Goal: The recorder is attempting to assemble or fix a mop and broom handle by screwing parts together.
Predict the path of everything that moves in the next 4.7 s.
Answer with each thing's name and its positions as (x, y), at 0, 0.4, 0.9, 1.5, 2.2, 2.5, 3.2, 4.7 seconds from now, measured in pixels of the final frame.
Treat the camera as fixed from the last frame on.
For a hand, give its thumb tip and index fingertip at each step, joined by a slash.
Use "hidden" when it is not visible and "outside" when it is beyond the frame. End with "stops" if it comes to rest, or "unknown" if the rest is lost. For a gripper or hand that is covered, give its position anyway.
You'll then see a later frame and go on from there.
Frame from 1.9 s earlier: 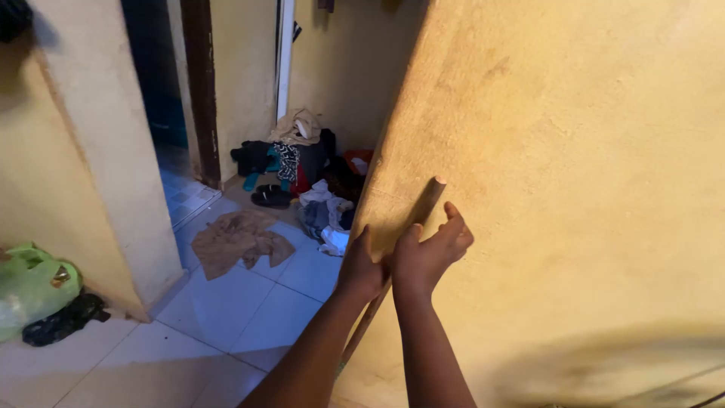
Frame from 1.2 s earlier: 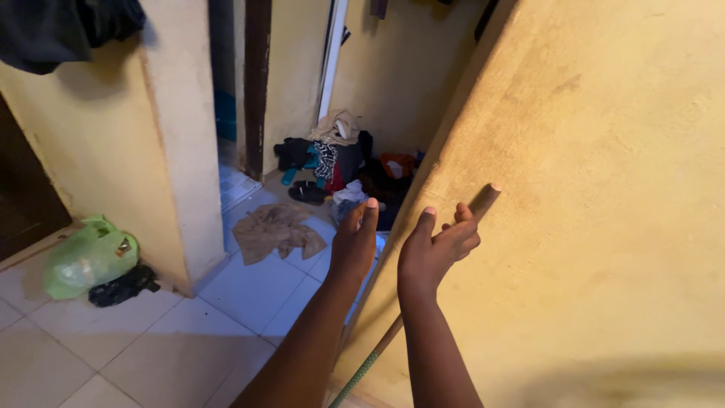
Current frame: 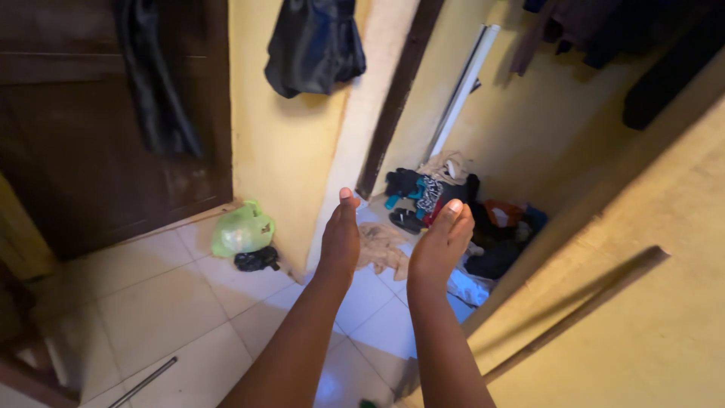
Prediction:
string mop with metal handle: (142, 384) (142, 384) (142, 384) (142, 384) (142, 384) (142, 384) (142, 384) outside
left hand: (343, 194)/(356, 200) (277, 183)/(299, 191) (183, 169)/(218, 174) (96, 194)/(139, 199) (62, 204)/(103, 211) (62, 210)/(99, 220) (164, 285)/(169, 298) (159, 393)/(147, 382)
right hand: (454, 205)/(448, 209) (389, 185)/(379, 198) (308, 164)/(309, 165) (237, 174)/(246, 176) (203, 182)/(208, 188) (193, 194)/(198, 199) (210, 278)/(214, 283) (171, 377)/(184, 362)

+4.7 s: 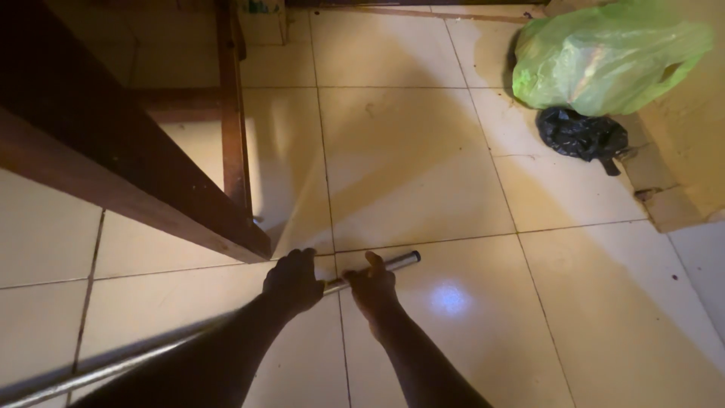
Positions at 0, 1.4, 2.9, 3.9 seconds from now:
string mop with metal handle: (159, 350) (169, 292) hidden hidden
left hand: (321, 286)/(311, 254) (337, 231)/(305, 248) unknown
right hand: (344, 273)/(364, 255) (386, 201)/(391, 193) unknown

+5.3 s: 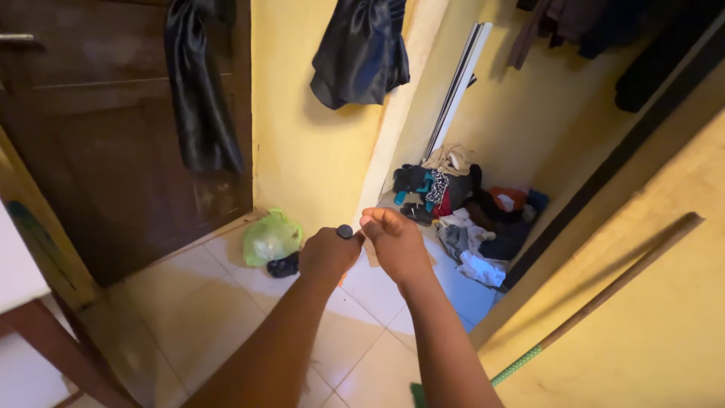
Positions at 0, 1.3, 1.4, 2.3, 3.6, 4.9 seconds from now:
string mop with metal handle: (344, 235) (295, 392) (292, 388) (332, 386) (480, 372) (462, 381)
left hand: (367, 230)/(348, 262) (388, 273)/(382, 290) (385, 273)/(379, 288) (406, 315)/(403, 335) (572, 297)/(557, 311) (593, 311)/(575, 322)
right hand: (365, 221)/(363, 217) (415, 255)/(408, 250) (417, 252)/(409, 251) (442, 275)/(429, 282) (586, 285)/(577, 284) (617, 283)/(643, 261)

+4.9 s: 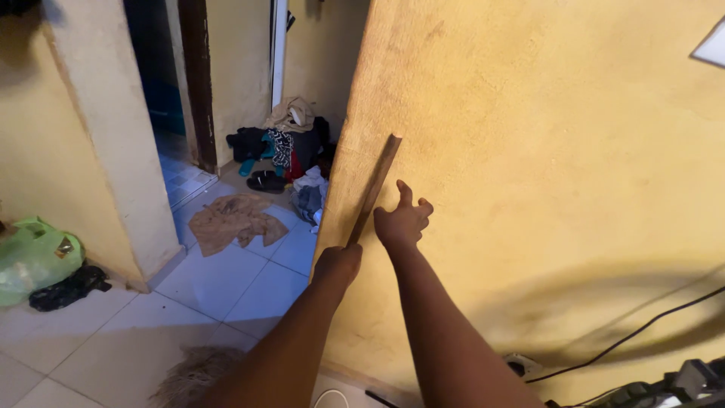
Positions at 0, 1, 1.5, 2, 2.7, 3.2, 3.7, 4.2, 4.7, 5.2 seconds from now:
green and yellow broom with wooden handle: (362, 221) (362, 221) (362, 221) (335, 252) (332, 249) (313, 270) (286, 315) outside hidden hidden
string mop with metal handle: (210, 372) (195, 366) (188, 365) (187, 362) (187, 360) (182, 365) (179, 375) (147, 401) outside outside
left hand: (358, 248)/(352, 262) (346, 242)/(344, 259) (341, 243)/(340, 260) (334, 242)/(334, 256) (328, 234)/(329, 249) (325, 237)/(326, 254) (332, 257)/(328, 272) (291, 288)/(285, 298) (224, 318)/(232, 333) (171, 299)/(179, 336)
right hand: (378, 212)/(400, 184) (372, 207)/(386, 180) (368, 207)/(379, 182) (372, 187)/(388, 188) (369, 179)/(377, 184) (338, 209)/(344, 204) (340, 240)/(345, 237) (315, 269)/(315, 271) (243, 305)/(243, 303) (186, 346)/(180, 357)

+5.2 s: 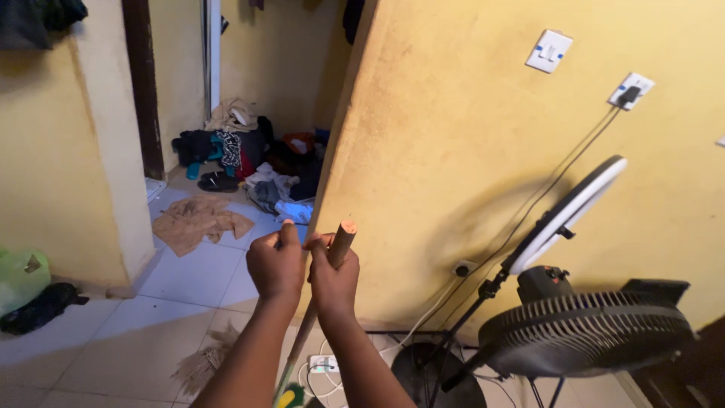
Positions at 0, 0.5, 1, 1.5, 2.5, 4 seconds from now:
green and yellow broom with wooden handle: (308, 321) (356, 342) outside outside outside outside
string mop with metal handle: (215, 357) (287, 197) (365, 231) (512, 303) outside hidden
left hand: (289, 221)/(290, 248) (299, 167)/(299, 200) (380, 206)/(378, 234) (539, 274)/(520, 327) outside outside
right hand: (315, 239)/(309, 248) (391, 220)/(382, 252) (467, 274)/(453, 306) (677, 372)/outside outside outside

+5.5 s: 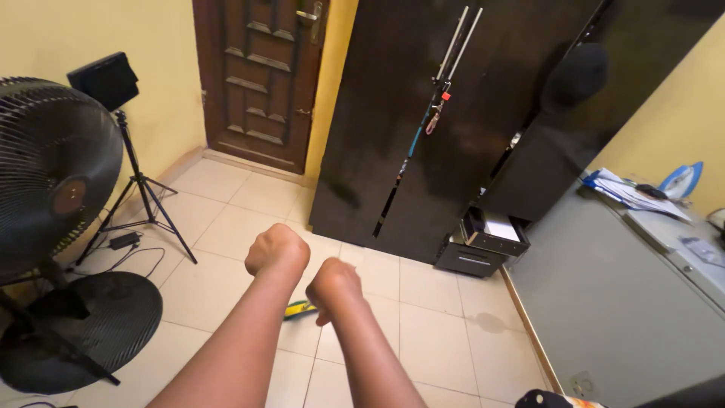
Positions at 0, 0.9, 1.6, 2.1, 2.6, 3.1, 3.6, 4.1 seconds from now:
green and yellow broom with wooden handle: (308, 306) (335, 280) (318, 276) (303, 273) (305, 258) (307, 230) (312, 217) (323, 214)
string mop with metal handle: hidden hidden (265, 337) (256, 334) (236, 321) (224, 264) (229, 250) (225, 246)
left hand: (287, 247)/(287, 245) (295, 230)/(295, 229) (260, 220)/(259, 220) (255, 219)/(254, 218) (237, 199)/(232, 195) (224, 181)/(217, 178) (234, 172)/(218, 170) (228, 182)/(234, 190)
right hand: (319, 294)/(322, 299) (351, 290)/(352, 287) (332, 282)/(334, 283) (317, 266)/(320, 274) (323, 247)/(327, 253) (329, 214)/(331, 222) (336, 212)/(338, 223) (346, 214)/(345, 221)

